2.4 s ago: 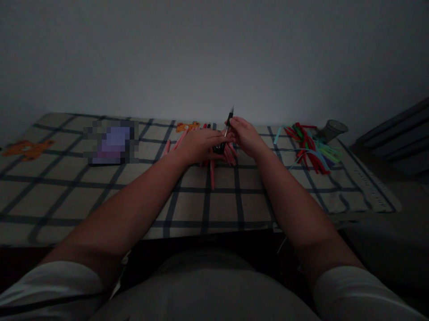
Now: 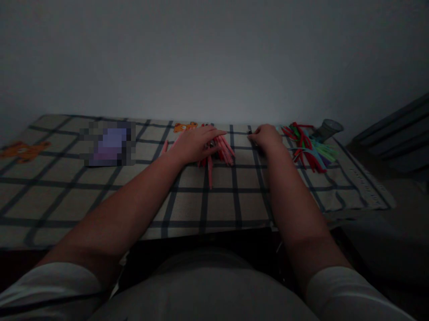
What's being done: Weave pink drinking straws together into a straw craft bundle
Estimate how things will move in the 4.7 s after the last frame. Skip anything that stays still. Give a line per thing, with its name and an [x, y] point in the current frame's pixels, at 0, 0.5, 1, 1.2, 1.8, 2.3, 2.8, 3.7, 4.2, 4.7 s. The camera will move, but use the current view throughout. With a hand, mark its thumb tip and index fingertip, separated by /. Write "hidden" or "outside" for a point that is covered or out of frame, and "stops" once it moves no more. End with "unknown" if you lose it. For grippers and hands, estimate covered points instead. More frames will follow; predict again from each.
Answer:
pink pen body: [229, 149] [229, 149] [229, 149] [229, 149] [229, 143] [232, 135] [220, 130] [213, 129] stops
left hand: [219, 146]/[225, 133] [218, 146]/[225, 133] [217, 145]/[224, 133] [218, 145]/[225, 133] [217, 145]/[224, 132] [216, 141]/[221, 130] [216, 137]/[215, 129] [212, 134]/[212, 129] [215, 134]/[210, 135] [215, 133]/[209, 140]
right hand: [250, 138]/[252, 138] [242, 135]/[242, 133] [225, 142]/[224, 140] [225, 144]/[223, 138] [229, 141]/[229, 138] [229, 133]/[229, 134] [217, 127]/[229, 127] [220, 106]/[228, 128] [223, 105]/[232, 130] [221, 107]/[232, 131]

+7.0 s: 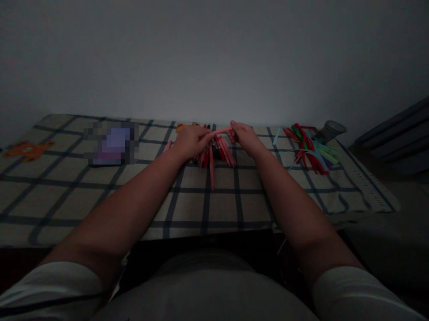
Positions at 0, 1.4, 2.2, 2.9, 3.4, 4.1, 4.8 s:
right hand: [222, 112]/[232, 133] [226, 126]/[229, 130] [221, 117]/[231, 132] [224, 112]/[229, 133] [225, 122]/[230, 131] [220, 119]/[229, 134] [227, 123]/[231, 126]

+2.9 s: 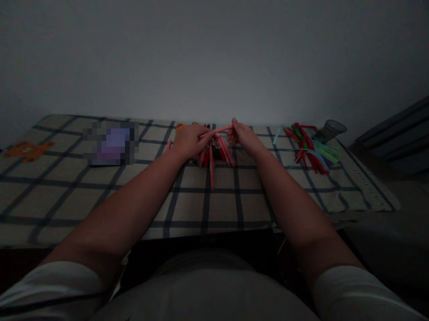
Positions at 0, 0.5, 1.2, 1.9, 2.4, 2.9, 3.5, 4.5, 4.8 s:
pink pen body: [214, 132] [213, 132] [213, 132] [213, 132] [211, 128] [210, 131] stops
pink pen end section: [229, 128] [228, 127] [227, 129] [232, 124] [233, 119] [231, 119] [238, 112] [233, 117] [230, 120]
left hand: [213, 132]/[208, 141] [213, 132]/[208, 140] [213, 132]/[208, 141] [215, 130]/[209, 140] [213, 129]/[212, 127] [213, 132]/[212, 131] [211, 132]/[210, 128] [208, 131]/[207, 126] [210, 133]/[208, 137]
right hand: [223, 112]/[229, 132] [225, 122]/[229, 130] [219, 119]/[229, 134] [226, 122]/[231, 125] [230, 107]/[237, 121] [226, 111]/[233, 120] [235, 106]/[234, 109] [232, 110]/[231, 115] [225, 114]/[228, 118]

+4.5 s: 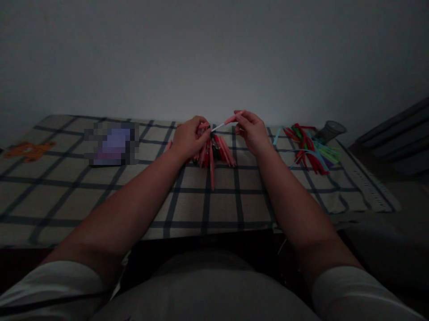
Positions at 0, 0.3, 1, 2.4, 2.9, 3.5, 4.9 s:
pink pen end section: [234, 118] [230, 121] [230, 122] [247, 118] [249, 130] [247, 137] [247, 142]
left hand: [209, 131]/[207, 126] [211, 133]/[209, 138] [210, 135]/[209, 141] stops
right hand: [232, 111]/[232, 115] [226, 114]/[228, 119] [227, 116]/[230, 122] [245, 104]/[250, 119] [244, 132]/[245, 134] [243, 139]/[243, 139] [233, 136]/[232, 137]

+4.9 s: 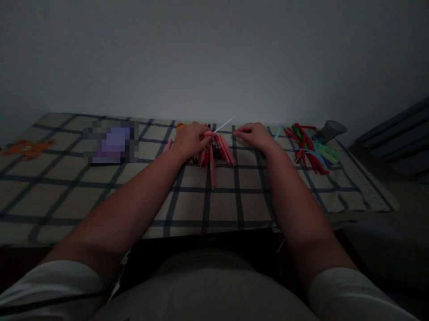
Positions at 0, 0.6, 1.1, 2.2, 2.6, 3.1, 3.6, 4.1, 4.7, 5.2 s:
left hand: [212, 135]/[206, 141] [211, 137]/[208, 142] [213, 133]/[215, 127] [214, 133]/[217, 129] [214, 134]/[217, 128] [213, 131]/[215, 126] [212, 133]/[215, 128] stops
right hand: [234, 135]/[232, 137] [231, 121]/[235, 125] [237, 106]/[243, 117] [231, 117]/[238, 122] [224, 127]/[231, 128] [236, 142]/[232, 144] [237, 141]/[229, 138] [231, 126]/[229, 122] [228, 123]/[233, 122] [226, 124]/[232, 124]

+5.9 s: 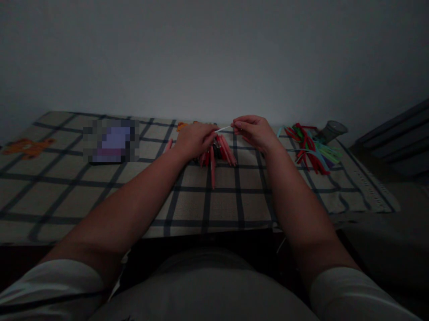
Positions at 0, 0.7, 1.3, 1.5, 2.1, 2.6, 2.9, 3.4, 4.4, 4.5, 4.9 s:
pink pen end section: [249, 141] [249, 141] [249, 141] [249, 141] [248, 138] [243, 119] [243, 117] [241, 119] [236, 121] stops
right hand: [227, 123]/[234, 123] [227, 127]/[232, 125] [225, 130]/[227, 126] [233, 118]/[233, 122] [244, 139]/[247, 143] [238, 115]/[245, 118] [236, 112]/[246, 116] [236, 113]/[245, 118] [229, 119]/[239, 121] [230, 118]/[239, 121] [233, 121]/[239, 121]

